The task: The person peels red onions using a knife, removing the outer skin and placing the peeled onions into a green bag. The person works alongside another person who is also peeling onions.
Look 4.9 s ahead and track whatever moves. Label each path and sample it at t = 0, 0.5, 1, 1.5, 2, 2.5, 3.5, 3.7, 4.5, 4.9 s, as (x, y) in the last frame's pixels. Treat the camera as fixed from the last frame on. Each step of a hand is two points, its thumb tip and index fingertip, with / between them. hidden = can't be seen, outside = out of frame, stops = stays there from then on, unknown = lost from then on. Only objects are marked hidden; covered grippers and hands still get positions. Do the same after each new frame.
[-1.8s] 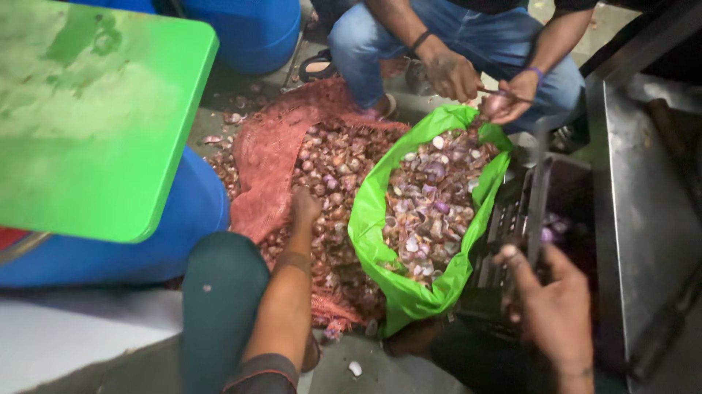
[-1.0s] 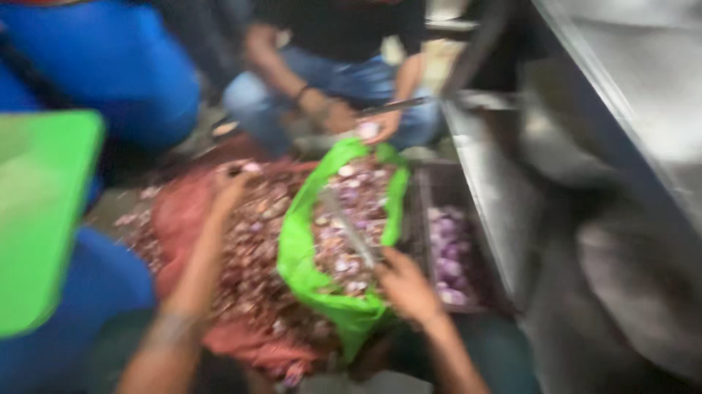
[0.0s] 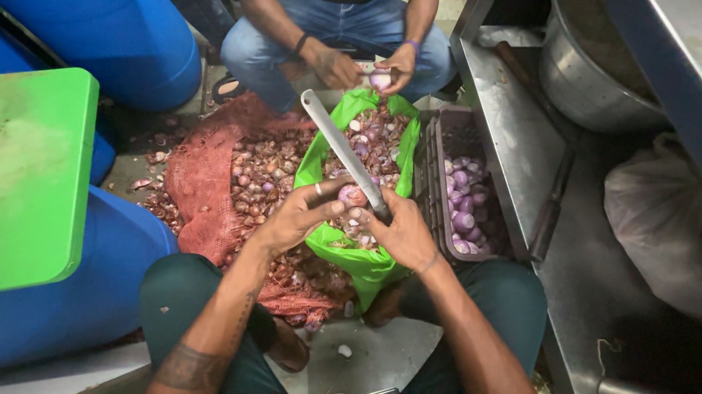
long steel knife: (351, 162) (351, 166) (340, 165) (348, 151) (350, 161) (348, 163) (343, 155) (344, 154) (344, 166) (339, 175)
small red onion: (351, 196) (350, 192) (352, 190) (327, 184) (340, 191) (347, 194) (338, 192) stops
left hand: (340, 208)/(354, 181) (343, 202)/(354, 179) (346, 205)/(349, 177) (326, 191)/(324, 172) (328, 192)/(341, 175) (337, 199)/(353, 179) (340, 200)/(336, 172) (335, 202)/(339, 177) (325, 192)/(341, 180) (327, 195)/(340, 180)
right hand: (353, 213)/(359, 199) (354, 210)/(357, 198) (356, 201)/(355, 204) (365, 194)/(369, 204) (350, 210)/(364, 204) (347, 212)/(354, 196) (357, 194)/(368, 222) (357, 194)/(370, 222) (353, 203)/(358, 205) (355, 203)/(359, 205)

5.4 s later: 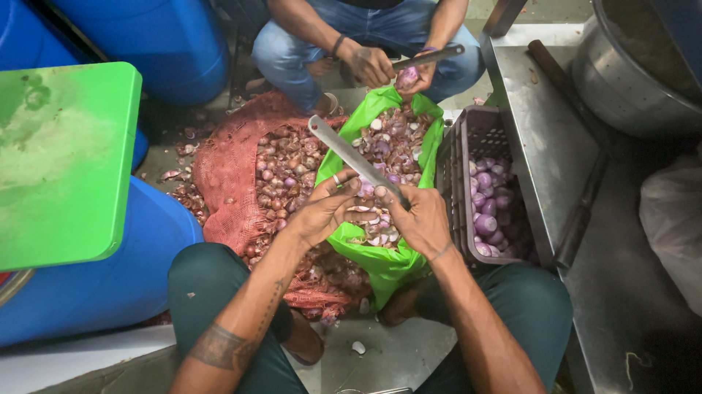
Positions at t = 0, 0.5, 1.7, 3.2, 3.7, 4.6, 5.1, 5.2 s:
long steel knife: (364, 167) (400, 140) (425, 133) (389, 147) (411, 139) (509, 112) (467, 150) (460, 161)
small red onion: (362, 188) (366, 174) (366, 177) (374, 198) (374, 191) (467, 182) hidden hidden
left hand: (355, 186)/(366, 174) (360, 185)/(354, 165) (362, 180)/(366, 165) (376, 211)/(369, 193) (365, 190)/(373, 177) (466, 200)/(462, 173) (297, 188)/(290, 185) (301, 189)/(293, 187)
right hand: (379, 191)/(391, 205) (394, 183)/(393, 195) (400, 179)/(401, 187) (384, 202)/(382, 190) (403, 186)/(409, 181) (477, 164)/(475, 180) (457, 196)/(455, 204) (452, 206)/(453, 205)

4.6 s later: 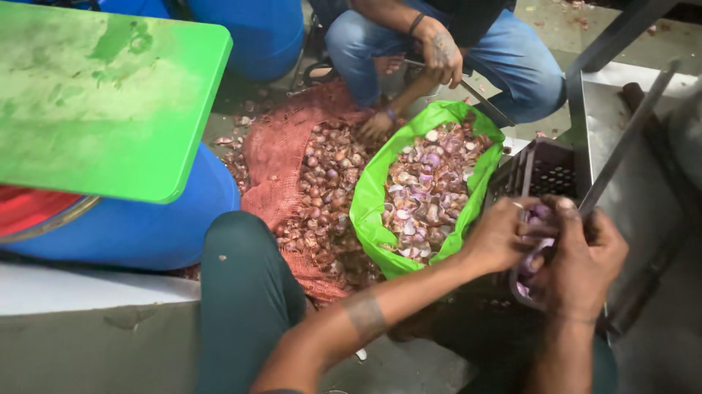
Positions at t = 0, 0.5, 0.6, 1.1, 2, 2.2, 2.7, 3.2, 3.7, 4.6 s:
long steel knife: (616, 155) (548, 184) (534, 193) (483, 204) (455, 169) (458, 172) (462, 166) (459, 164) (458, 154) (464, 164)
small red onion: hidden hidden hidden hidden (417, 174) (442, 196) (448, 200) (446, 199) (443, 191) (452, 189)
left hand: (531, 234)/(533, 206) (344, 179)/(337, 175) (346, 181)/(339, 177) (341, 161)/(329, 161) (409, 181)/(420, 157) (435, 202)/(449, 183) (440, 206)/(452, 186) (438, 206)/(448, 184) (447, 197)/(446, 170) (444, 197)/(460, 180)
right hand: (562, 201)/(554, 217) (527, 229)/(520, 236) (516, 238)/(515, 236) (505, 237)/(486, 253) (456, 212)/(450, 222) (449, 211)/(446, 207) (451, 210)/(455, 202) (455, 206)/(446, 202) (460, 197)/(451, 228) (453, 202)/(452, 200)

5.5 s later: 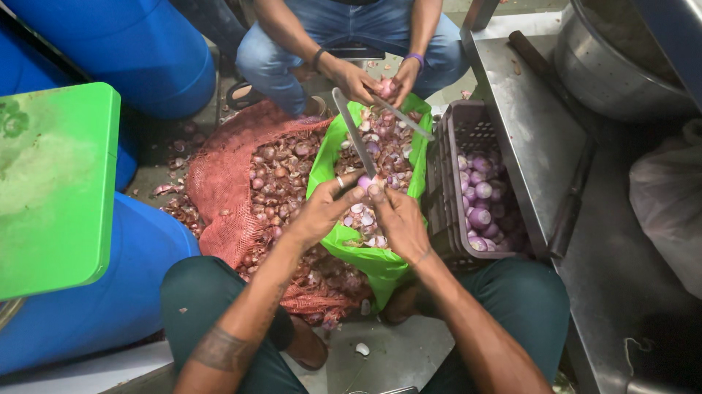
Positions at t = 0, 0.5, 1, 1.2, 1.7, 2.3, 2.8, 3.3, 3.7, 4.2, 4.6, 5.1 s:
long steel knife: (361, 150) (380, 139) (360, 154) (357, 155) (351, 157) (351, 157) (346, 172) (370, 157) (355, 154) (373, 151) (386, 147) (483, 117)
small red onion: (365, 183) (350, 171) (358, 181) (356, 183) (357, 186) (365, 193) (349, 183) (331, 174) (362, 193) (366, 192) (368, 201) (446, 194)
left hand: (363, 191)/(372, 171) (347, 175)/(347, 158) (353, 192)/(360, 167) (354, 195)/(356, 168) (357, 199)/(359, 171) (349, 187)/(364, 179) (334, 177)/(345, 169) (325, 172)/(328, 167) (363, 201)/(351, 187) (359, 195)/(360, 181) (357, 198)/(362, 189) (447, 203)/(445, 192)
right hand: (375, 189)/(373, 212) (399, 173)/(395, 196) (368, 191)/(384, 197) (368, 190)/(384, 198) (371, 188)/(372, 210) (373, 191)/(383, 216) (368, 197)/(381, 218) (388, 180)/(393, 209) (372, 202)/(372, 193) (381, 195)/(392, 192) (386, 191)/(407, 184) (447, 172)/(451, 182)

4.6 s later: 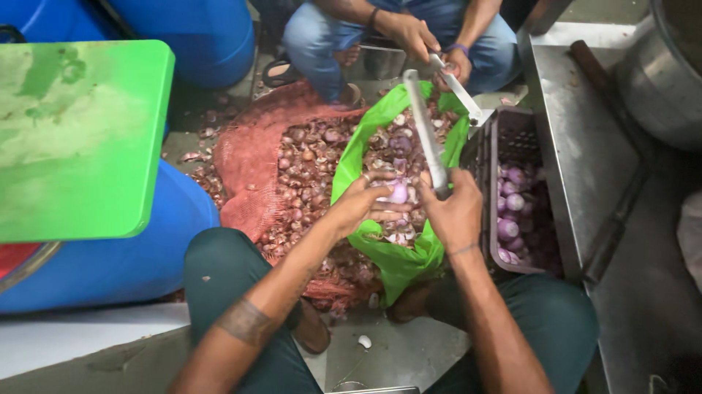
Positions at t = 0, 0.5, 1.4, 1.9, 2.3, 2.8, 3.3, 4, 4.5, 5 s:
long steel knife: (427, 140) (543, 122) (488, 134) (495, 191) (440, 189) (400, 156) (382, 145) (367, 164) (368, 163) (368, 154)
small red onion: (397, 193) (480, 197) hidden hidden hidden hidden hidden hidden hidden hidden
small pale pink onion: hidden hidden hidden hidden hidden (309, 133) (348, 190) (330, 174) (366, 191) (368, 186)
left hand: (387, 188)/(391, 180) (480, 206)/(480, 194) (290, 178)/(285, 179) (302, 160)/(290, 143) (285, 135)/(277, 138) (301, 119)/(314, 122) (347, 193)/(351, 175) (324, 183)/(330, 160) (360, 198)/(374, 178) (368, 196)/(380, 186)
right hand: (420, 185)/(442, 181) (493, 173)/(494, 184) (491, 187)/(472, 196) (513, 235)/(500, 232) (460, 237)/(459, 229) (403, 195)/(404, 199) (375, 197)/(376, 183) (385, 196)/(374, 205) (372, 208)/(384, 203) (378, 205)/(382, 200)

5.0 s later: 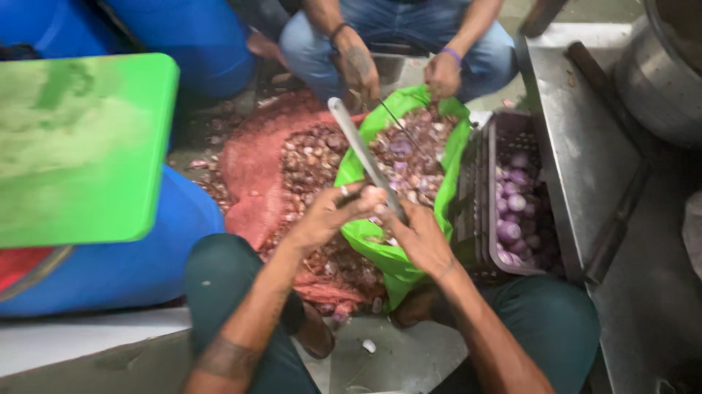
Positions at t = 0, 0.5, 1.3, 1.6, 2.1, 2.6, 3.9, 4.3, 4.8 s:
long steel knife: (371, 166) (376, 170) (386, 167) (378, 171) (378, 174) (373, 172) (375, 165) (377, 174) (378, 165)
small pale pink onion: (372, 198) (380, 205) (367, 192) (375, 200) (379, 203) (384, 206) (373, 195) (375, 200) (357, 187)
left hand: (371, 208)/(383, 197) (377, 207)/(383, 191) (358, 196)/(371, 177) (367, 208)/(381, 187) (369, 207)/(383, 189) (368, 203)/(382, 189) (377, 205)/(376, 181) (378, 214)/(375, 189) (367, 199)/(358, 176)
right hand: (382, 216)/(386, 211) (393, 207)/(385, 220) (385, 212)/(402, 213) (375, 220)/(389, 209) (377, 220)/(386, 218) (388, 206)/(393, 231) (385, 208)/(404, 191) (390, 207)/(391, 209) (400, 201)/(403, 231)

